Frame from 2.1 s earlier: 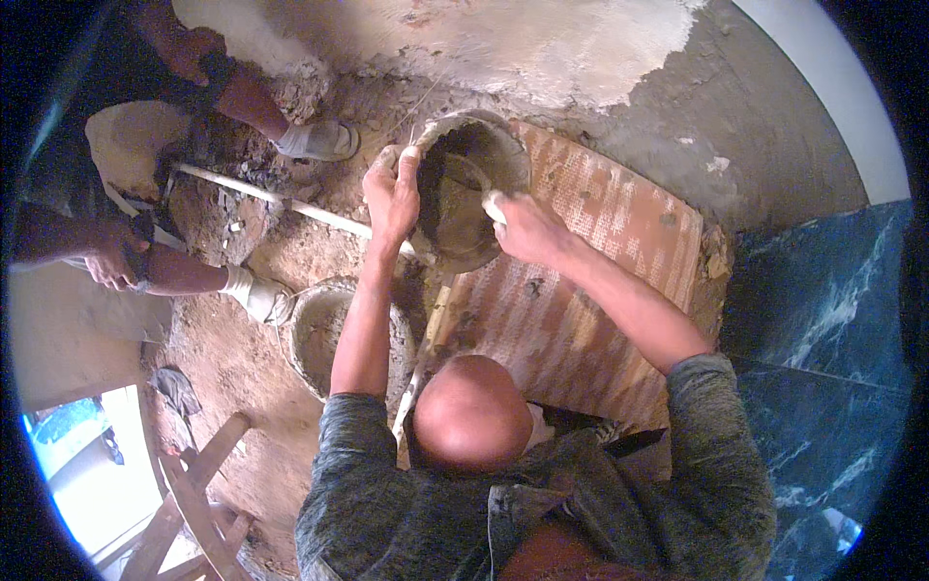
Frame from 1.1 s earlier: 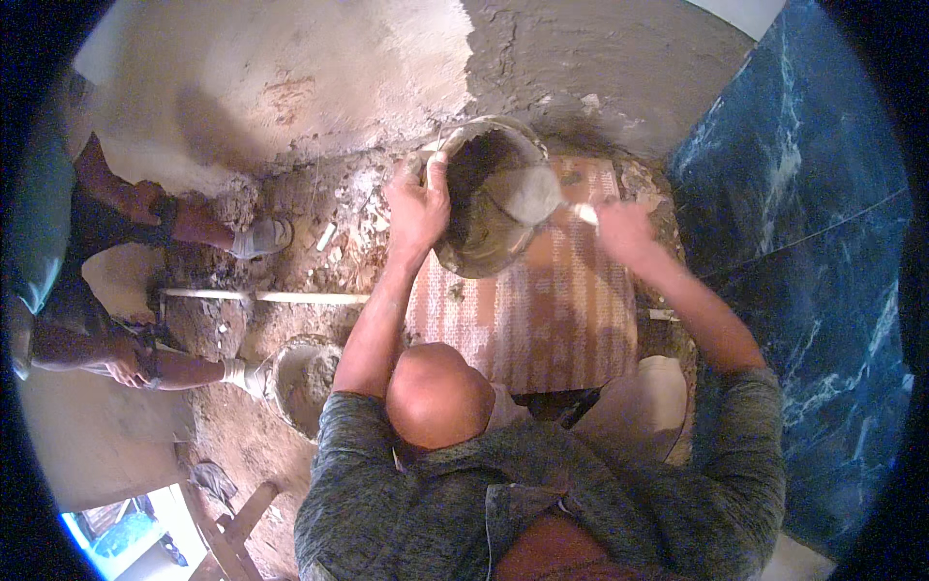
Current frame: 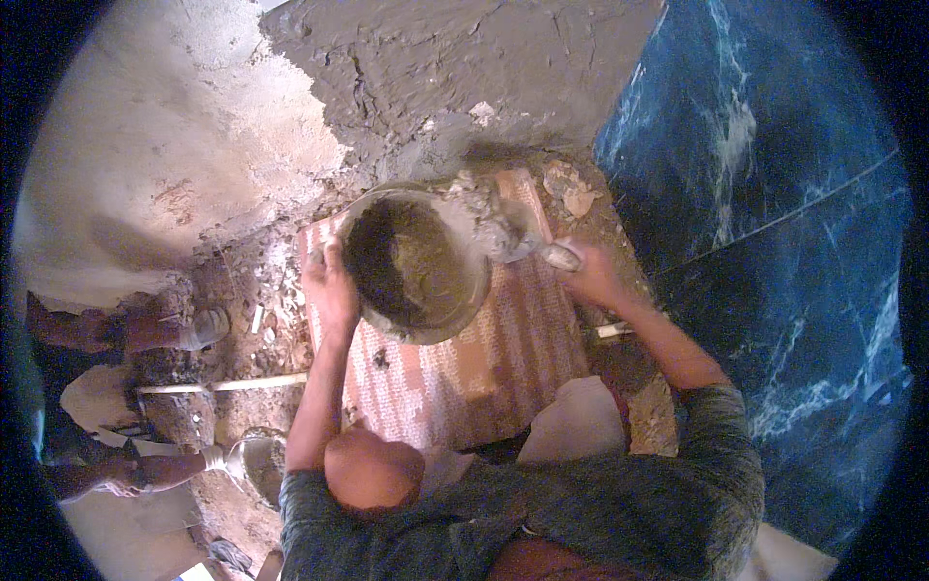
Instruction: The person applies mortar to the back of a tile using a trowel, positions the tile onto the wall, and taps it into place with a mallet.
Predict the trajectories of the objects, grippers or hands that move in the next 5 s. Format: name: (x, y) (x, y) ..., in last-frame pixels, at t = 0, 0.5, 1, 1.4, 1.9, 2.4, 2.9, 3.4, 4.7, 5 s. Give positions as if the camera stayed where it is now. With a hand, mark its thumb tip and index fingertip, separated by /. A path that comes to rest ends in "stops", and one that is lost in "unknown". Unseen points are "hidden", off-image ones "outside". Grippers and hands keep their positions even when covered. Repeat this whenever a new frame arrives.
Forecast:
mortar-coated bucket: (411, 264) (371, 309) (366, 327) (366, 330) (360, 330) (355, 328) (357, 328) (360, 326) (386, 361) (379, 351)
trowel with pale handle: (520, 243) (576, 128) (605, 109) (544, 110) (592, 112) (577, 105) (542, 112) (555, 64) (439, 343) (416, 362)
left hand: (340, 238)/(352, 233) (287, 302)/(303, 309) (285, 322)/(301, 338) (287, 326)/(302, 336) (283, 327)/(298, 339) (277, 321)/(291, 352) (279, 321)/(295, 342) (280, 327)/(297, 337) (359, 322)/(357, 318) (328, 326)/(337, 321)
right hand: (558, 276)/(567, 254) (606, 142)/(611, 132) (635, 121)/(632, 103) (578, 115)/(583, 103) (620, 118)/(619, 98) (612, 113)/(613, 92) (576, 118)/(578, 99) (584, 81)/(593, 60) (461, 354)/(459, 342) (439, 378)/(440, 375)

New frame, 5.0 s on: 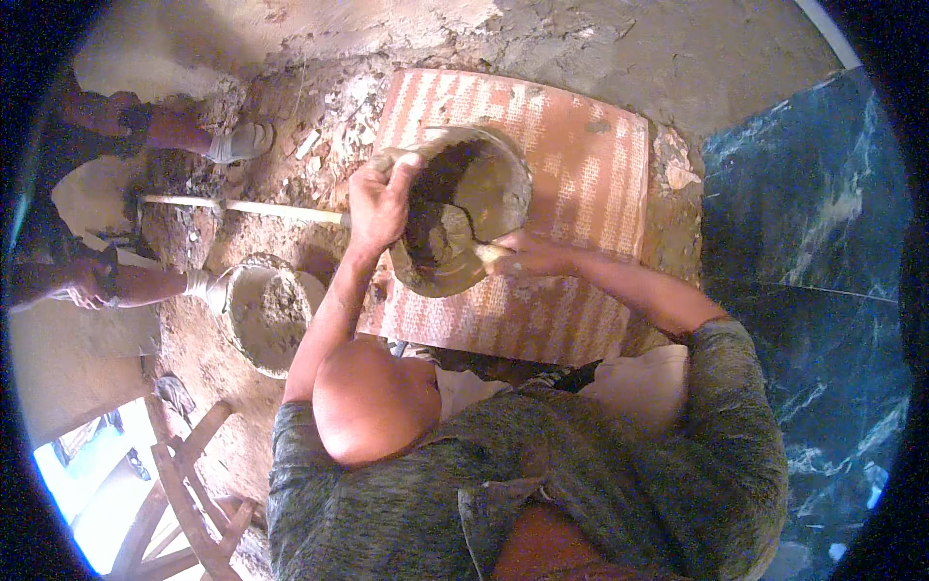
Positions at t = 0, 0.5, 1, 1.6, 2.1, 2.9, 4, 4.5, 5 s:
mortar-coated bucket: (459, 209) (426, 192) (421, 196) (441, 186) (449, 189) (455, 192) (482, 193) (480, 199) (460, 197)
trowel with pale handle: (472, 244) (509, 192) (624, 139) (422, 179) (420, 158) (477, 156) (517, 187) (525, 204) (480, 224)
left hand: (415, 160)/(424, 160) (337, 162)/(351, 167) (335, 162)/(346, 182) (360, 150)/(369, 164) (375, 125)/(384, 137) (405, 129)/(408, 131) (461, 117)/(463, 122) (454, 129)/(458, 128) (415, 132)/(420, 136)
right hand: (492, 270)/(489, 268) (563, 238)/(540, 230) (637, 190)/(654, 172) (471, 221)/(474, 203) (461, 175)/(463, 159) (532, 216)/(507, 191) (548, 212)/(546, 192) (561, 258)/(563, 236) (513, 258)/(511, 235)

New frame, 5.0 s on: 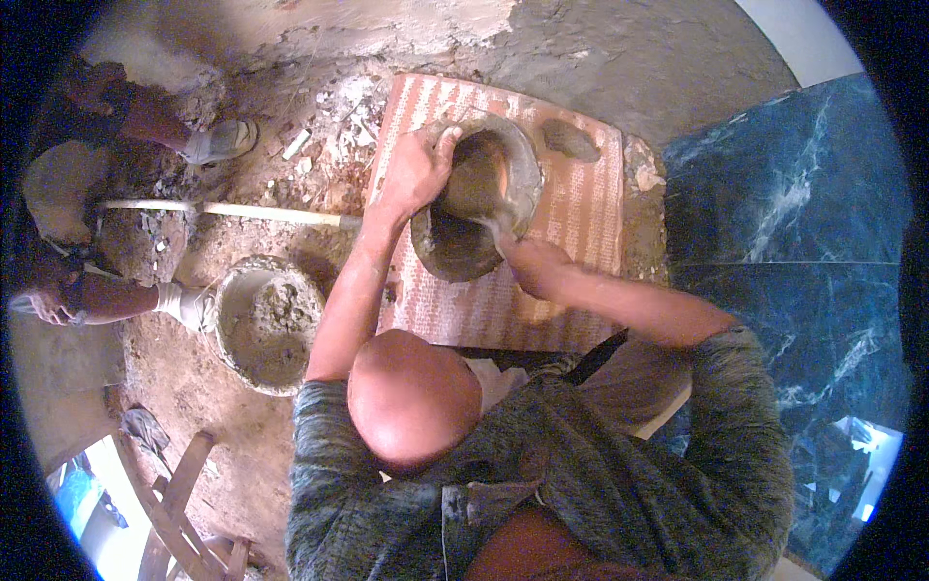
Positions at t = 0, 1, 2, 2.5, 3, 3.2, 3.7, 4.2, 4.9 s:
mortar-coated bucket: (475, 196) (488, 210) (431, 198) (364, 162) (285, 154) (293, 163) stops
trowel with pale handle: (491, 222) (532, 192) (428, 232) (500, 169) (577, 148) (606, 158) (581, 175) (506, 143) (435, 138)
left hand: (459, 129)/(453, 134) (489, 164)/(483, 155) (360, 155)/(370, 156) (271, 153)/(283, 158) (227, 181)/(231, 180) (224, 188)/(215, 202) (395, 198)/(370, 194) (395, 196)/(369, 197) (381, 198)/(375, 196)
right hand: (524, 252)/(520, 232) (548, 227)/(549, 212) (452, 259)/(452, 243) (525, 226)/(527, 198) (588, 192)/(608, 176) (598, 189)/(608, 190) (600, 186)/(591, 198) (507, 150)/(503, 165) (440, 142)/(433, 160)

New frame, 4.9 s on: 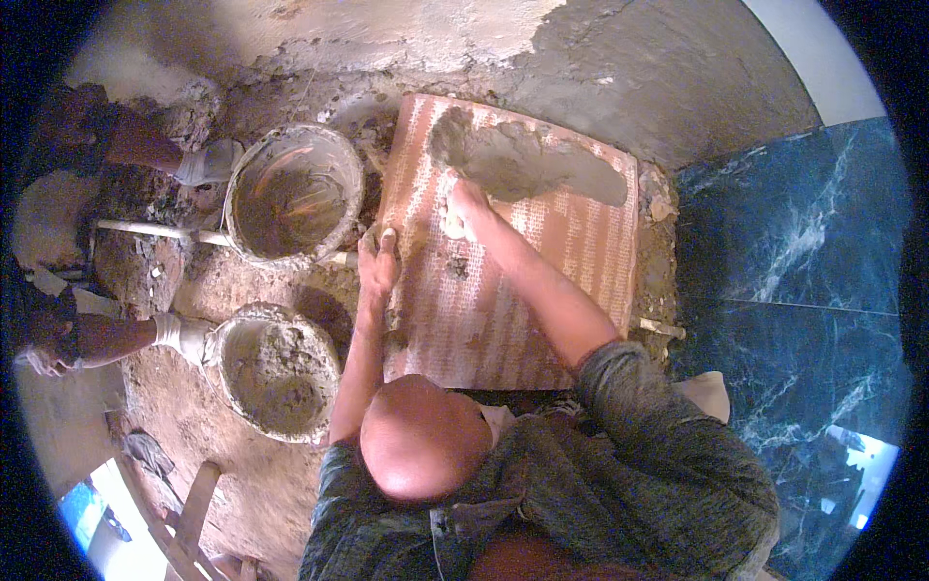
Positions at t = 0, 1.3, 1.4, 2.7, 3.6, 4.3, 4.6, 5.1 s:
trowel with pale handle: (453, 167) (497, 150) (505, 152) (647, 211) (279, 365) (294, 386) stops
large white tile with terracotta back: (505, 250) (505, 250) (505, 250) (505, 250) (505, 250) (511, 249) (513, 255) (520, 277)
left hand: (394, 230)/(387, 225) (392, 237)/(387, 230) (392, 237)/(388, 230) (391, 236)/(394, 230) (399, 320)/(373, 298) (398, 342)/(378, 326) (400, 342)/(380, 325) (376, 331)/(363, 320)
right hand: (458, 172)/(451, 191) (509, 178)/(524, 174) (517, 179)/(532, 176) (634, 233)/(640, 237) (308, 396)/(324, 394) (632, 323)/(634, 326) (619, 335)/(619, 337) (640, 319)/(635, 315)

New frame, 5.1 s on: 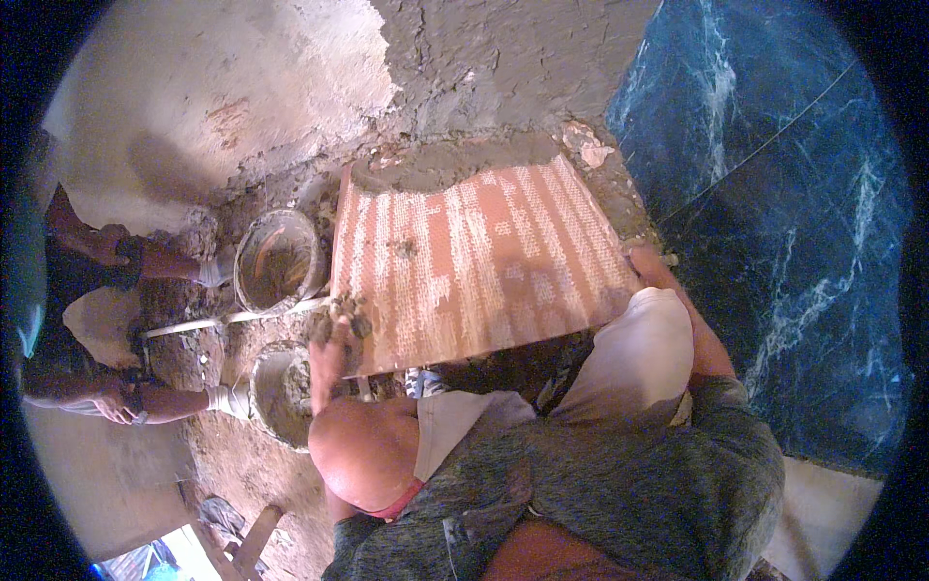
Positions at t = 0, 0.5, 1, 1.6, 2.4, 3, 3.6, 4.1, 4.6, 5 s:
large white tile with terracotta back: (472, 254) (451, 147) (472, 87) (474, 10) (521, 7) (509, 9) (483, 32) outside (518, 17) (524, 29)
left hand: (345, 320)/(344, 323) (222, 205)/(252, 193) (271, 116)/(257, 115) (265, 28)/(235, 19) (337, 11)/outside (326, 19)/(315, 20) (297, 5)/(294, 8) outside (310, 18)/(310, 15) (332, 35)/(313, 27)
right hand: (627, 251)/(621, 251) (686, 139)/(670, 132) (660, 68)/(660, 55) outside outside outside unknown

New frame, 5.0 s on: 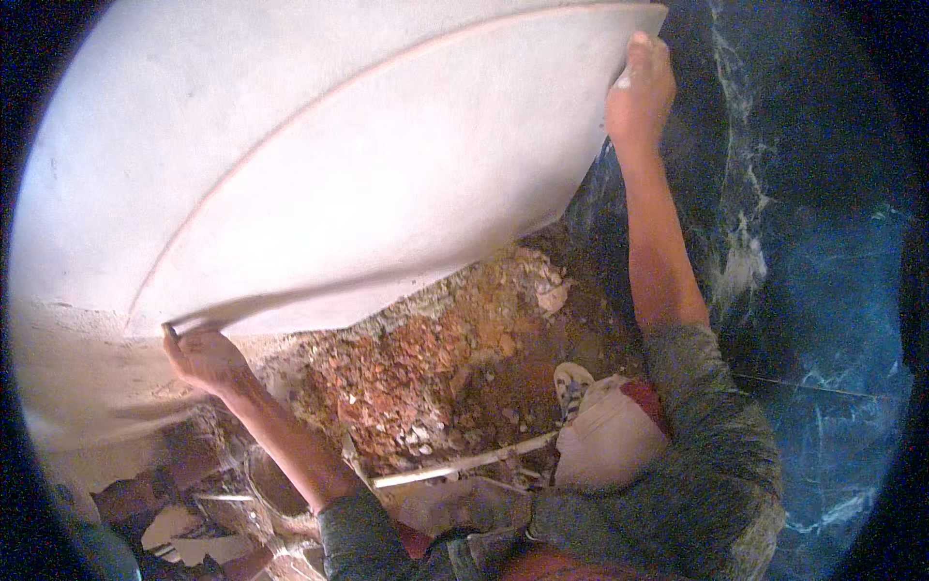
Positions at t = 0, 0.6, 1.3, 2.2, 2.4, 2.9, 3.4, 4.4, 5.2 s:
large white tile with terracotta back: (406, 189) (414, 186) (374, 199) (317, 218) (330, 221) (315, 213) (325, 230) (371, 194) (397, 173)
left hand: (192, 322)/(169, 317) (186, 329)/(183, 322) (187, 331)/(199, 321) (148, 315)/(164, 311) (147, 309)/(174, 307) (142, 318)/(150, 310) (156, 313)/(165, 306) (156, 315)/(163, 313) (149, 318)/(161, 322)
right hand: (631, 38)/(636, 33) (626, 90)/(655, 59) (581, 55)/(590, 23) (606, 37)/(610, 29) (594, 35)/(594, 26) (590, 31)/(593, 29) (576, 36)/(583, 32) (568, 34)/(574, 25) (530, 48)/(543, 51)

